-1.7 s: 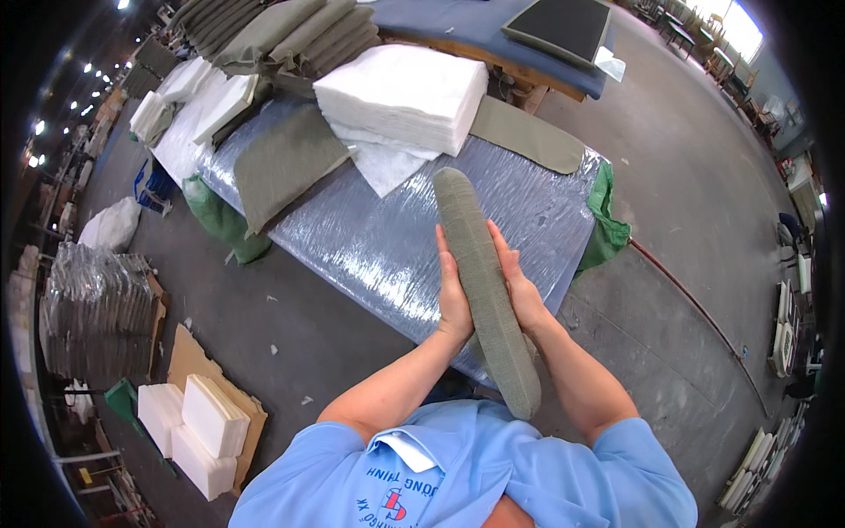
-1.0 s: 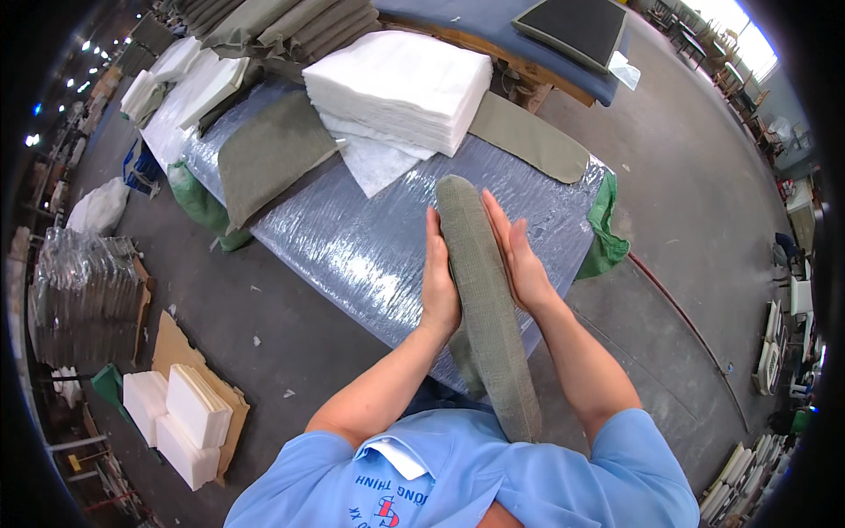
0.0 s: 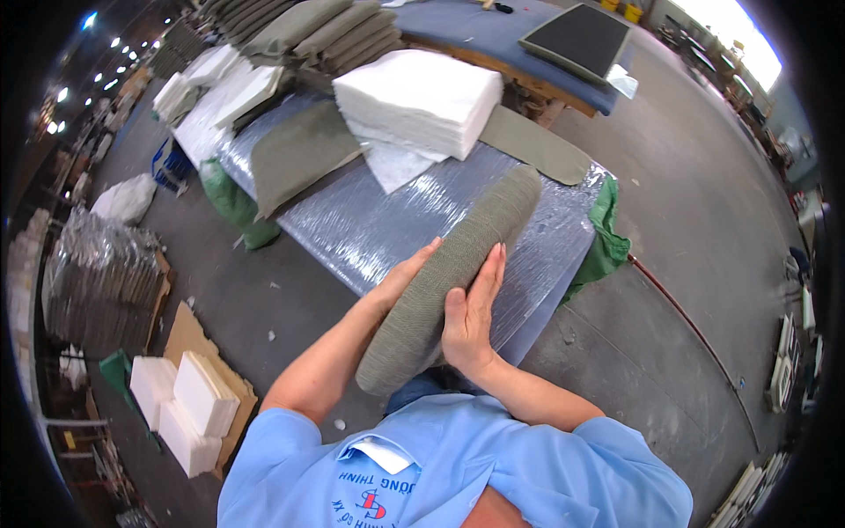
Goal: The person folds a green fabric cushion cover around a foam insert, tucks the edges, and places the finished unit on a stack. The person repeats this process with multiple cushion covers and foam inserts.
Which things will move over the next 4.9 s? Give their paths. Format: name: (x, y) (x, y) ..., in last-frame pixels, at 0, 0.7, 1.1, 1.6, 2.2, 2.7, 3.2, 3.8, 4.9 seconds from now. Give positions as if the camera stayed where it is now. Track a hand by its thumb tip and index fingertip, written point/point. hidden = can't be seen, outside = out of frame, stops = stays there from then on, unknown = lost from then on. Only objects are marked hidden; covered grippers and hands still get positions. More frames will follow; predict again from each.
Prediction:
green fabric-covered cushion: (442, 284) (470, 360) (476, 373) (469, 386) (467, 395) (469, 398) (471, 381) (471, 379) (446, 375)
left hand: (431, 237)/(458, 250) (425, 341)/(401, 333) (410, 322)/(404, 321) (434, 320)/(430, 317) (432, 314)/(427, 312) (451, 324)/(441, 329) (444, 312)/(437, 317) (444, 312)/(436, 317) (373, 437)/(382, 419)
right hand: (455, 290)/(495, 247) (577, 297)/(567, 314) (481, 293)/(481, 278) (455, 297)/(465, 299) (469, 303)/(474, 302) (456, 320)/(468, 320) (455, 309)/(467, 311) stops

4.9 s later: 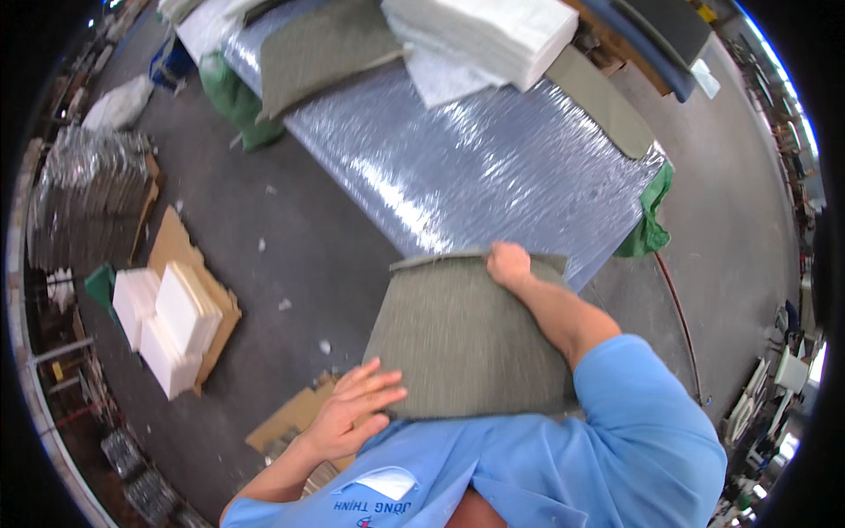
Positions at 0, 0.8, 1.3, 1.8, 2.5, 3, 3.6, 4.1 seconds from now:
green fabric-covered cushion: (469, 337) (547, 308) (492, 301) (507, 278) (489, 210) (514, 212) (512, 208) (522, 213)
left hand: (389, 418)/(401, 396) (368, 292)/(382, 273) (345, 280)/(377, 270) (324, 201)/(370, 199) (451, 155)/(483, 154) (511, 189)/(485, 144) (496, 108)/(475, 75) (499, 146)/(493, 116)
right hand: (487, 256)/(495, 254) (425, 336)/(428, 270) (612, 266)/(612, 258) (661, 280)/(641, 281) (529, 217)/(524, 171) (559, 182)/(545, 143) unknown

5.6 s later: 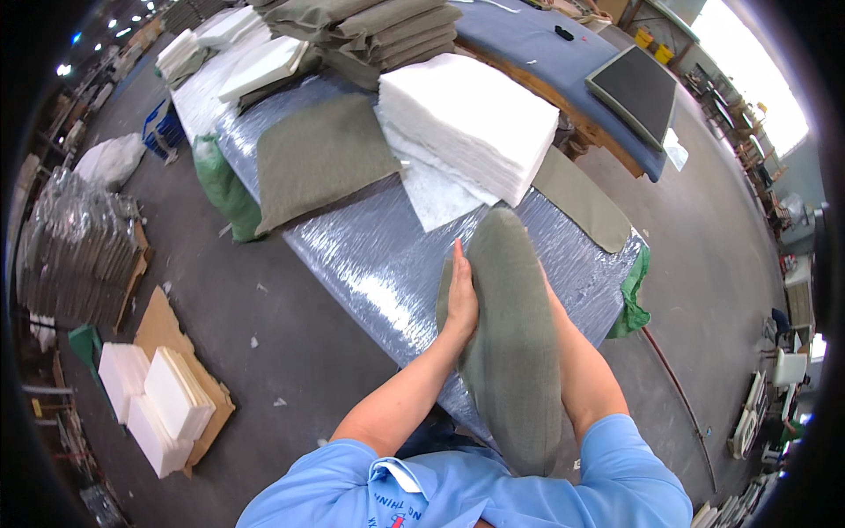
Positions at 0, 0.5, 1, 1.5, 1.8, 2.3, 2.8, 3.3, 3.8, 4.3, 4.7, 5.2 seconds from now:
green fabric-covered cushion: (512, 337) (521, 377) (525, 380) (515, 291) (493, 301) (516, 316) (524, 309) (517, 310) (500, 303) (441, 262) (454, 346) (468, 371)
left hand: (456, 262)/(459, 247) (465, 263)/(476, 257) (460, 269)/(471, 260) (507, 194)/(499, 156) (525, 207)/(536, 188) (554, 324)/(547, 262) (581, 299)/(561, 246) (575, 303)/(558, 249) (565, 276)/(588, 268) (475, 170)/(488, 163) (344, 356)/(357, 343) (395, 436)/(402, 418)
right hand: (522, 232)/(489, 240) (497, 245)/(475, 247) (492, 254)/(474, 254) (540, 172)/(523, 150) (559, 199)/(552, 175) (592, 221)/(588, 193) (595, 216)/(612, 196) (589, 191)/(589, 181) (539, 291)/(534, 285) (486, 368)/(457, 362) (594, 359)/(570, 340) (526, 458)/(490, 434)

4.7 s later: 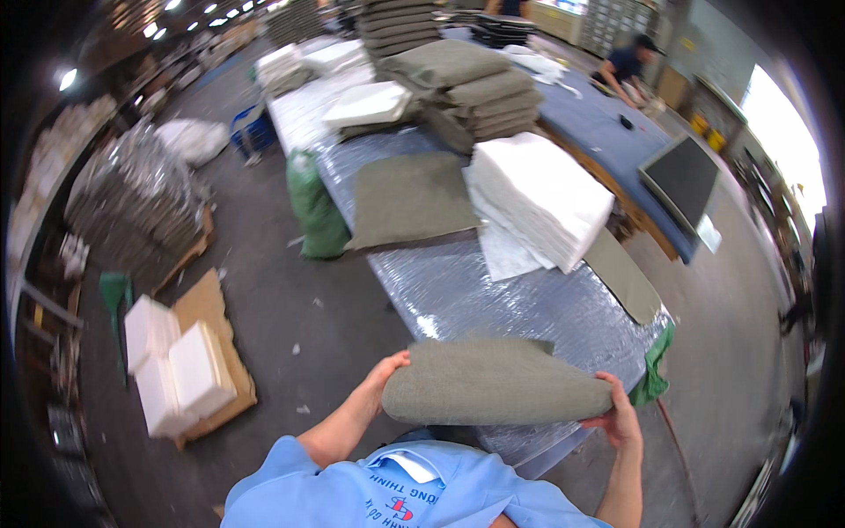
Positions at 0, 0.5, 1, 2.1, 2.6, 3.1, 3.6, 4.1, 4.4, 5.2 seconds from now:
green fabric-covered cushion: (495, 383) (499, 419) (376, 497) outside outside stops
green fabric-covered cushion with white tag: (412, 198) (412, 198) (412, 198) (412, 198) (412, 198) (412, 198) (412, 198) (412, 198) (412, 198) (410, 231)
left hand: (411, 357)/(422, 351) (433, 436)/(442, 424) outside/(343, 514) unknown
right hand: (615, 386)/(598, 377) (547, 465)/(523, 434) outside/(365, 517) outside (285, 488)/(295, 482) (361, 510)/(370, 500) (446, 444)/(450, 444) (485, 414)/(486, 418) (467, 336)/(467, 344) (448, 287)/(446, 299)

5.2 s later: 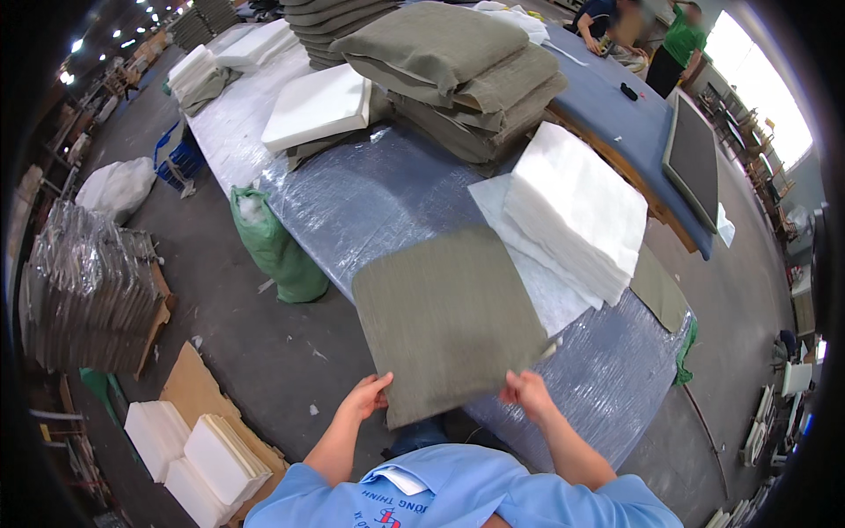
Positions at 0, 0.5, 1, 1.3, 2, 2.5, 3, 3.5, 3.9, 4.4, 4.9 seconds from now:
green fabric-covered cushion with white tag: (446, 321) (460, 344) (557, 388) (605, 438) (596, 435) (597, 426) (607, 431) (617, 438) (620, 438) (646, 458) (640, 464)
left hand: (392, 365)/(393, 369) (374, 298)/(369, 310) (424, 395)/(424, 356) (525, 402)/(533, 384) (477, 406)/(499, 388) (581, 431)/(584, 407) (584, 434)/(598, 405) (596, 441)/(629, 397) (619, 441)/(641, 407) (649, 478)/(678, 455) (659, 486)/(684, 471)
right hand: (505, 372)/(506, 385) (531, 302)/(533, 309) (647, 376)/(627, 355) (681, 419)/(665, 398) (659, 429)/(646, 416) (743, 348)/(737, 328) (790, 410)/(791, 386) (754, 442)/(746, 436) (544, 522)/(542, 521) (593, 490)/(596, 481) (608, 469)/(604, 467)

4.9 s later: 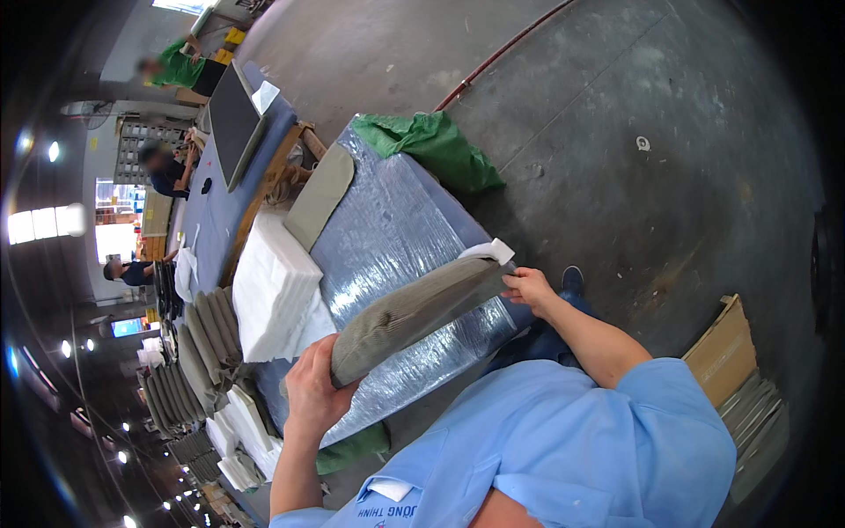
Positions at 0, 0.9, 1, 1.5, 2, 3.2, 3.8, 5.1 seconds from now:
green fabric-covered cushion with white tag: (416, 314) (446, 329) (450, 325) (457, 321) (468, 330) (498, 354) (510, 356) (479, 290)
left hand: (361, 374)/(342, 338) (483, 260)/(498, 244) (486, 253)/(500, 242) (487, 254)/(489, 251) (509, 255)/(509, 252) (539, 246)/(533, 245) (537, 251)/(531, 243) (463, 240)/(477, 235)
right hand: (502, 276)/(503, 278) (515, 274)/(515, 278) (511, 273)/(511, 276) (516, 274)/(523, 275) (537, 270)/(536, 276) (548, 259)/(549, 280) (545, 263)/(552, 283) (549, 241)/(536, 242)

